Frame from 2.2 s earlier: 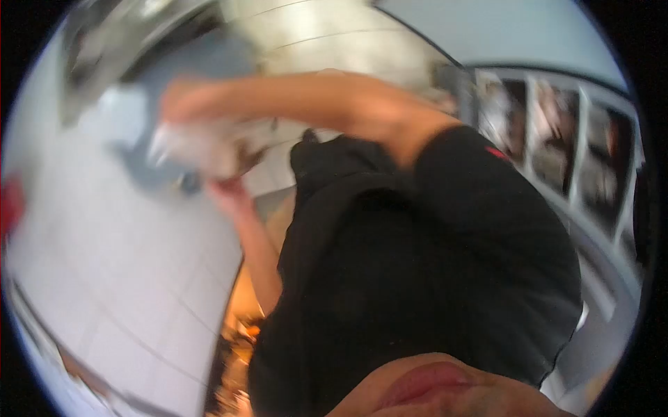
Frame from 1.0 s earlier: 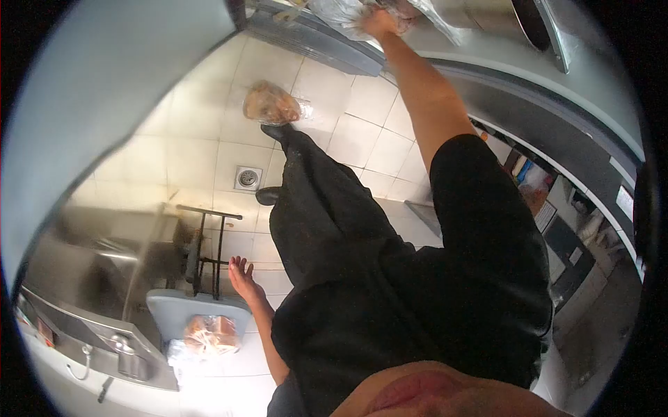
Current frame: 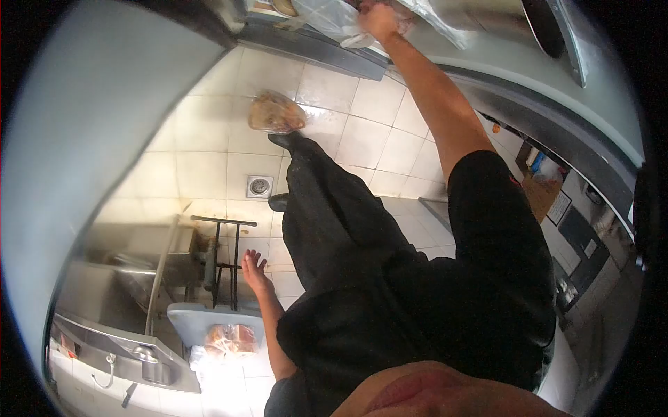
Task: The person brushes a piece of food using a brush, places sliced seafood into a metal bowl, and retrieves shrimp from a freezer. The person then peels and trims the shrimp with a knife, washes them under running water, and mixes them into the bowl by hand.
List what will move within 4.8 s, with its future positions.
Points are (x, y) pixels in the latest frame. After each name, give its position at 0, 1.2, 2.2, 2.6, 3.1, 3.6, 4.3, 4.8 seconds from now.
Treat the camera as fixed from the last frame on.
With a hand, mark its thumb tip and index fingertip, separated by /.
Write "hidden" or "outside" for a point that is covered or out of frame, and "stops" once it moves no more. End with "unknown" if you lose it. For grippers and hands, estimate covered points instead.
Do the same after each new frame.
clear bag of yellowish meat: (276, 113) (276, 113) (276, 113) (276, 113) (276, 113) (276, 113) (271, 119) (263, 129)
large striped raw shrimp: hidden (328, 85) (264, 154) (272, 154) (271, 154) (271, 149) (253, 214) (259, 209)
large striped raw shrimp: hidden hidden hidden hidden (375, 8) (282, 132) (258, 209) (263, 203)
left hand: (246, 258)/(248, 250) (312, 119)/(319, 95) (262, 161)/(255, 144) (266, 166)/(262, 150) (266, 164)/(266, 151) (275, 153)/(269, 140) (254, 214)/(255, 212) (260, 211)/(261, 208)
right hand: (360, 13)/(361, 9) (333, 99)/(326, 88) (365, 4)/outside (363, 7)/(371, 1) (388, 17)/(390, 10) (289, 128)/(288, 128) (269, 115)/(274, 106) (265, 141)/(268, 140)

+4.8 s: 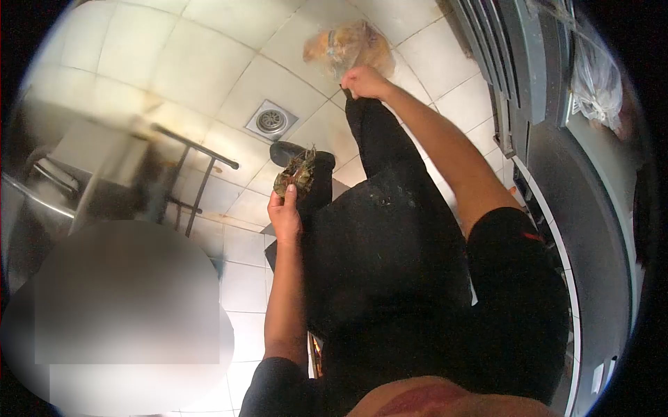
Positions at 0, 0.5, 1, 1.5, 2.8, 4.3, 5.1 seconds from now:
clear bag of yellowish meat: (349, 50) (330, 55) (357, 87) (555, 128) (499, 2) (405, 76) hidden
large striped raw shrimp: (289, 179) (283, 182) (289, 184) (283, 276) (216, 306) (281, 185) (238, 290)
large striped raw shrimp: (302, 172) (293, 175) (302, 180) (301, 270) (229, 302) (295, 186) (258, 285)
left hand: (292, 183)/(292, 177) (285, 188)/(284, 181) (292, 192)/(293, 184) (288, 284)/(287, 271) (212, 314)/(212, 295) (277, 195)/(284, 179) (234, 304)/(236, 279)
right hand: (348, 69)/(351, 70) (316, 48)/(326, 43) (350, 102)/(349, 94) (589, 101)/(576, 96) (514, 63)/(498, 14) (443, 92)/(441, 92) unknown

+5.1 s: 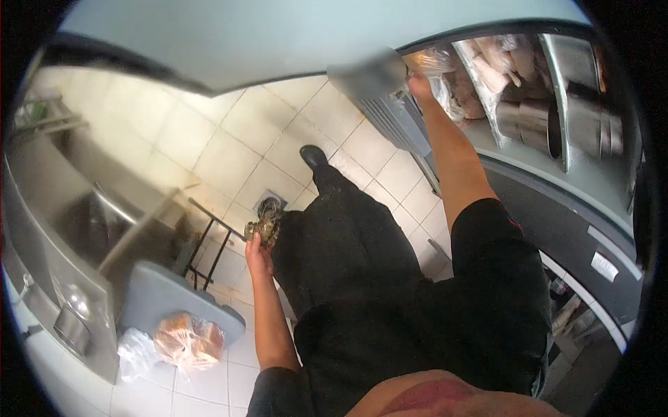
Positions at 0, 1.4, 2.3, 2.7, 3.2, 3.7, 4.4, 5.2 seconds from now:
clear bag of pink meat: (189, 342) (184, 361) (287, 270) (458, 111) (465, 116) (447, 101) (455, 90) hidden
large striped raw shrimp: (259, 230) (233, 355) (247, 371) (272, 346) (339, 201) (351, 149) (327, 184) (195, 322)
large striped raw shrimp: (268, 227) (234, 351) (252, 368) (279, 343) (347, 202) (357, 153) (336, 186) (203, 315)
left hand: (257, 234)/(258, 228) (233, 359)/(229, 351) (244, 380)/(240, 367) (271, 353)/(267, 340) (338, 203)/(338, 198) (354, 148)/(349, 144) (327, 184)/(327, 181) (194, 329)/(192, 315)
right hand: (406, 76)/(408, 71) (191, 384)/(172, 370) (284, 270)/(283, 267) (465, 117)/(463, 113) (453, 130)/(476, 134) (446, 76)/(445, 78) (433, 44)/(427, 45) (74, 260)/(45, 247)

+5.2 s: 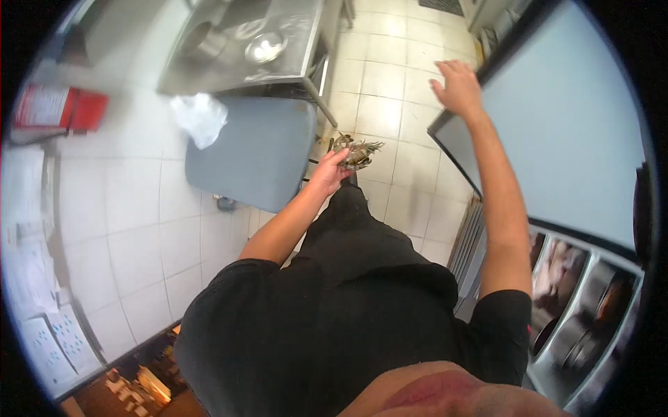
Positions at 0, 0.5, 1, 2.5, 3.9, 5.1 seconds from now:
large striped raw shrimp: (348, 150) (263, 119) (247, 84) outside outside outside
large striped raw shrimp: (358, 155) (268, 116) (253, 81) outside outside outside
freezer door: (553, 130) (573, 141) hidden hidden hidden hidden
small metal bowl with sliced seafood: (265, 47) (265, 47) (274, 46) outside outside outside
left hand: (345, 149)/(350, 148) (257, 121)/(263, 117) (242, 86)/(243, 84) outside outside outside
right hand: (437, 79)/(440, 62) (396, 110)/(412, 107) (291, 46)/(298, 48) outside outside outside

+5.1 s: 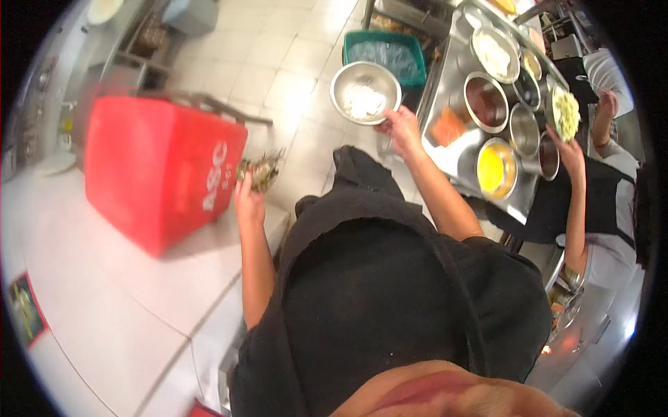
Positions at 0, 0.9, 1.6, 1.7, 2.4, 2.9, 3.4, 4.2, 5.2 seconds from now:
large striped raw shrimp: (254, 173) outside outside outside outside outside outside outside outside
large striped raw shrimp: (263, 173) outside outside outside outside stops
small metal bowl with sliced seafood: (365, 93) outside outside stops
left hand: (249, 174)/(250, 166) outside outside outside outside outside outside outside outside
right hand: (385, 111)/(382, 108) outside outside outside outside outside outside outside outside

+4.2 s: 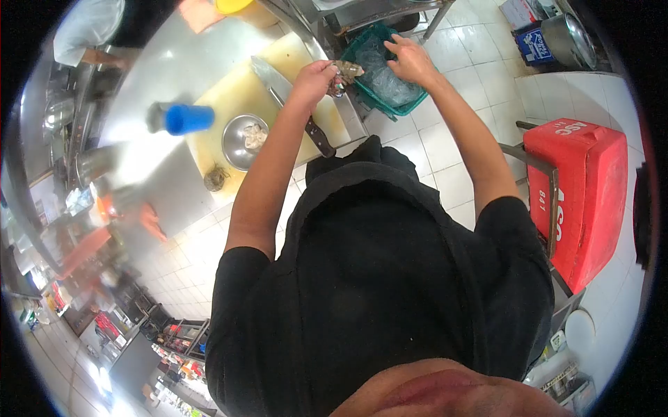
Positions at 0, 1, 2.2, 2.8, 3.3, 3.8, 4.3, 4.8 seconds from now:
large striped raw shrimp: (344, 74) (369, 81) (409, 72) (347, 57) (341, 58) (329, 71) (341, 68) (332, 75)
left hand: (336, 66)/(341, 67) (370, 72)/(376, 70) (385, 62)/(387, 44) (339, 59)/(334, 43) (338, 56)/(338, 47) (327, 64)/(327, 58) (328, 68)/(330, 60) (323, 73)/(324, 62)
right hand: (392, 57)/(386, 42) (381, 83)/(378, 73) (429, 64)/(419, 70) (408, 40)/(408, 36) (355, 46)/(350, 37) (338, 60)/(333, 52) (354, 45)/(353, 41) (348, 62)/(346, 51)

